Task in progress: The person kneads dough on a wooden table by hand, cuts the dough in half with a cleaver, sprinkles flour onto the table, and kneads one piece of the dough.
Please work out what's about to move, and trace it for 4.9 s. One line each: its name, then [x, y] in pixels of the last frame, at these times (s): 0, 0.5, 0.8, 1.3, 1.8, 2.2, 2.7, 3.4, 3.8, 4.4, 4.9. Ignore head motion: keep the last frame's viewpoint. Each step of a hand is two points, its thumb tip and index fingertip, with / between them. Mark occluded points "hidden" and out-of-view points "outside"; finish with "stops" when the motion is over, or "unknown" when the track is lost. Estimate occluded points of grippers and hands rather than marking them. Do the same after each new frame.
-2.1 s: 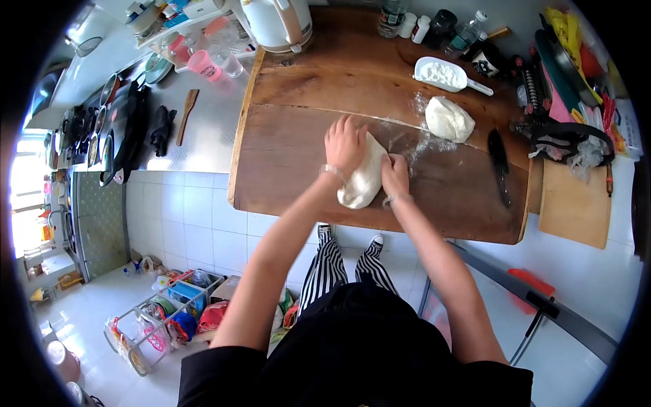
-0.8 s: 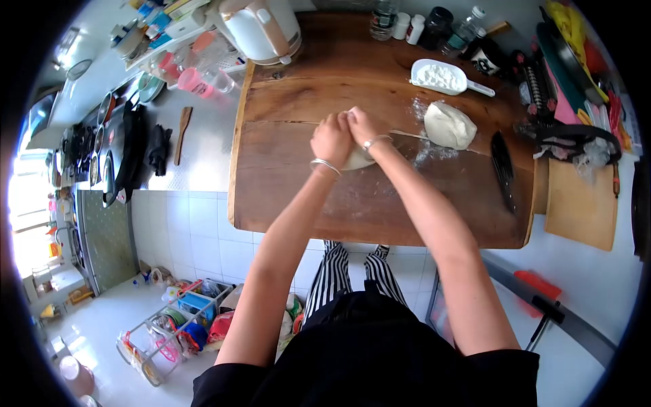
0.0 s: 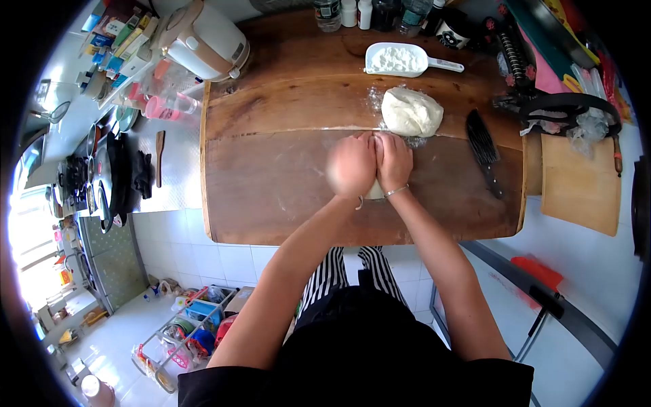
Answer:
white dough piece: [372, 178] [365, 187] [361, 175] [335, 166] [337, 156] [333, 171] [310, 147] [380, 205] [381, 188] [379, 183] [274, 210]
left hand: [373, 143]/[369, 137] [359, 182]/[353, 168] [357, 148]/[355, 135] [325, 151]/[319, 136] [332, 117]/[328, 113] [330, 160]/[326, 146] [316, 112]/[316, 109] [372, 183]/[366, 167] [372, 149]/[370, 147] [385, 156]/[384, 149] [268, 181]/[259, 163]
right hand: [377, 142]/[378, 137] [367, 182]/[369, 171] [365, 148]/[368, 137] [349, 154]/[369, 138] [340, 112]/[343, 113] [335, 155]/[338, 144] [325, 104]/[331, 113] [376, 167]/[374, 164] [378, 136]/[380, 144] [395, 155]/[396, 149] [283, 197]/[299, 183]

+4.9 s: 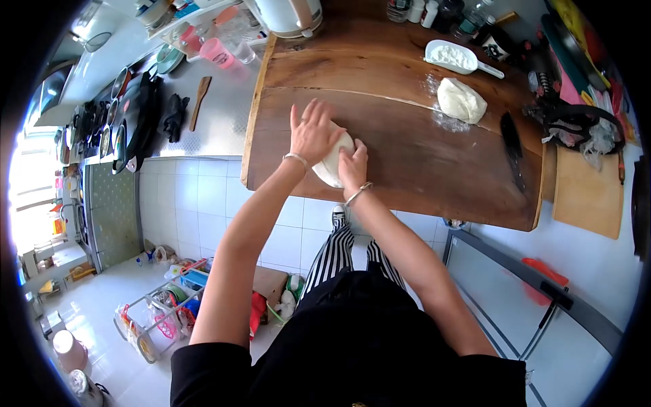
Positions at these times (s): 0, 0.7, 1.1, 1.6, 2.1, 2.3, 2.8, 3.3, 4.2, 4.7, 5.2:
white dough piece: [333, 158] [322, 147] [324, 142] [379, 152] [422, 151] [427, 158] [418, 148] [411, 147] [415, 159] [401, 129] [405, 127]
left hand: [336, 126]/[330, 108] [302, 106]/[302, 106] [319, 140]/[314, 131] [365, 110]/[366, 116] [437, 118]/[431, 117] [437, 125]/[428, 125] [413, 124]/[411, 117] [419, 118]/[407, 107] [410, 148]/[408, 139] [398, 92]/[394, 96] [412, 125]/[409, 110]
right hand: [344, 147]/[359, 140] [314, 102]/[314, 110] [325, 136]/[325, 126] [372, 111]/[376, 117] [439, 120]/[438, 122] [441, 122]/[436, 128] [422, 124]/[422, 118] [427, 143]/[425, 141] [417, 148]/[416, 143] [404, 92]/[404, 97] [417, 121]/[416, 111]

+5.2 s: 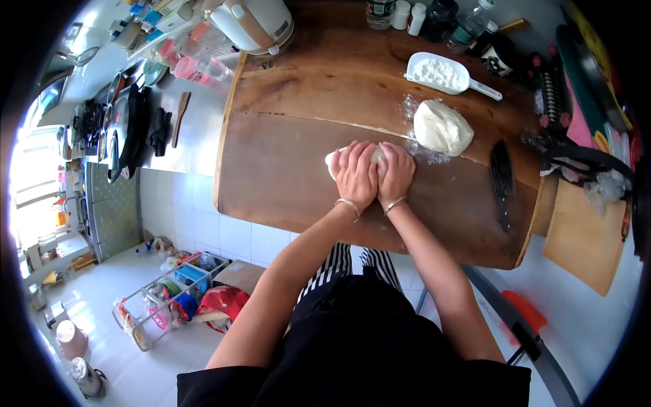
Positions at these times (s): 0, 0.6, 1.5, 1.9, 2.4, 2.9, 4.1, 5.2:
white dough piece: [364, 165] [346, 182] [342, 165] [340, 158] [341, 178] [342, 139] [332, 182] [375, 103]
left hand: [372, 164]/[371, 146] [370, 181]/[377, 162] [324, 189]/[327, 178] [322, 121]/[324, 117] [348, 187]/[344, 169] [354, 111]/[351, 102] [336, 196]/[338, 174] [370, 132]/[383, 94]
right hand: [380, 158]/[381, 144] [355, 195]/[352, 187] [329, 195]/[331, 188] [328, 124]/[330, 120] [346, 194]/[346, 175] [353, 106]/[355, 113] [408, 97]/[410, 100] [426, 126]/[441, 97]

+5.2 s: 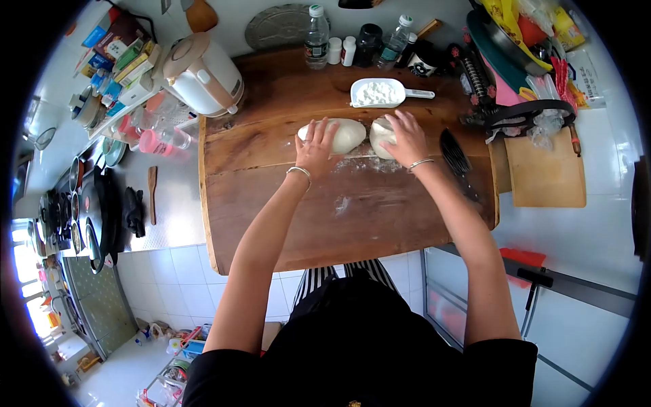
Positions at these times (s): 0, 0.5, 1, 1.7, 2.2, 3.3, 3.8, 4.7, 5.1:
white dough piece: [390, 138] [386, 171] [394, 186] [402, 148] [382, 191] [378, 190] [378, 190] [391, 155] [390, 155]
dark cleaver: [457, 161] [457, 161] [457, 161] [457, 161] [457, 161] [404, 203] [442, 152] [445, 146] [445, 146]
left hand: [337, 161]/[340, 126] [346, 153]/[337, 121] [393, 207]/[395, 184] [420, 116]/[413, 118] [389, 169]/[383, 169] [341, 192]/[344, 189] [348, 201]/[346, 195] [394, 128]/[390, 127] [395, 124]/[388, 128]
right hand: [382, 141]/[388, 114] [390, 188]/[392, 158] [403, 207]/[418, 188] [421, 120]/[420, 120] [452, 173]/[460, 164] [417, 236]/[413, 222] [454, 181]/[449, 166] [399, 127]/[400, 125] [398, 126]/[400, 129]

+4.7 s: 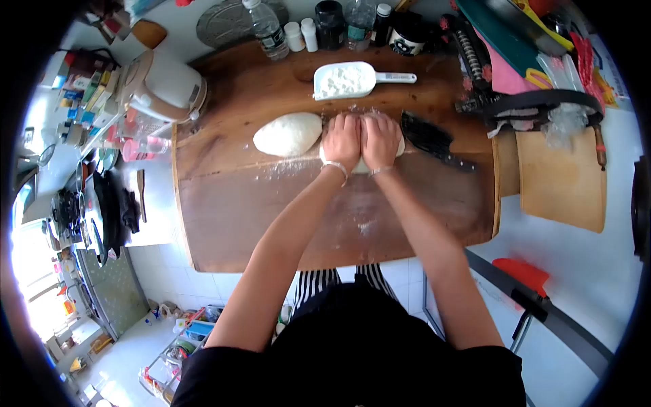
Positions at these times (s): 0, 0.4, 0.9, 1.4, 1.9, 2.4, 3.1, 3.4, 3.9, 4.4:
white dough piece: [361, 153] [361, 153] [364, 186] [360, 204] [361, 211] [360, 173] [321, 205] [318, 227] [297, 174] [322, 207]
left hand: [358, 124]/[355, 121] [358, 118]/[352, 124] [358, 167]/[356, 161] [358, 168]/[354, 169] [362, 206]/[361, 199] [359, 143]/[353, 148] [307, 191]/[307, 189] [307, 235]/[303, 224] [285, 162]/[281, 157] [309, 199]/[305, 201]
right hand: [362, 122]/[365, 119] [363, 120]/[368, 124] [389, 132]/[395, 115] [363, 175]/[365, 174] [369, 212]/[367, 206] [363, 142]/[368, 147] [340, 213]/[345, 215] [308, 237]/[309, 232] [288, 164]/[292, 157] [314, 202]/[319, 197]

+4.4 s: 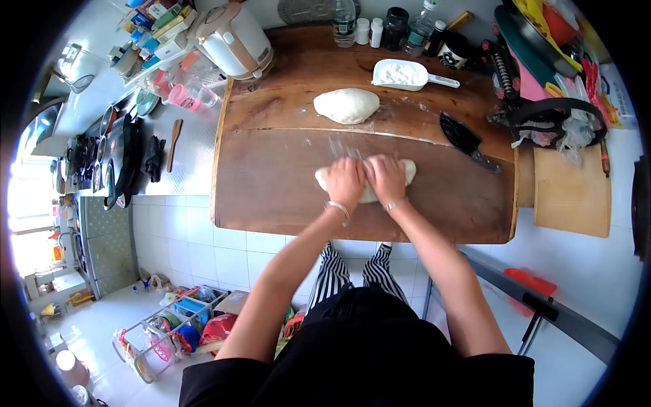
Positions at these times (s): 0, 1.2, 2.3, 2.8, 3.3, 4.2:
white dough piece: [365, 179] [383, 166] [407, 201] [413, 189] [418, 192] [390, 183]
left hand: [360, 163]/[355, 165] [389, 144]/[381, 149] [416, 182]/[410, 184] [425, 159]/[415, 163] [435, 167]/[429, 170] [369, 177]/[357, 166]
right hand: [365, 165]/[371, 161] [396, 142]/[397, 148] [418, 187]/[421, 184] [430, 163]/[431, 167] [460, 211]/[454, 210] [403, 157]/[408, 162]

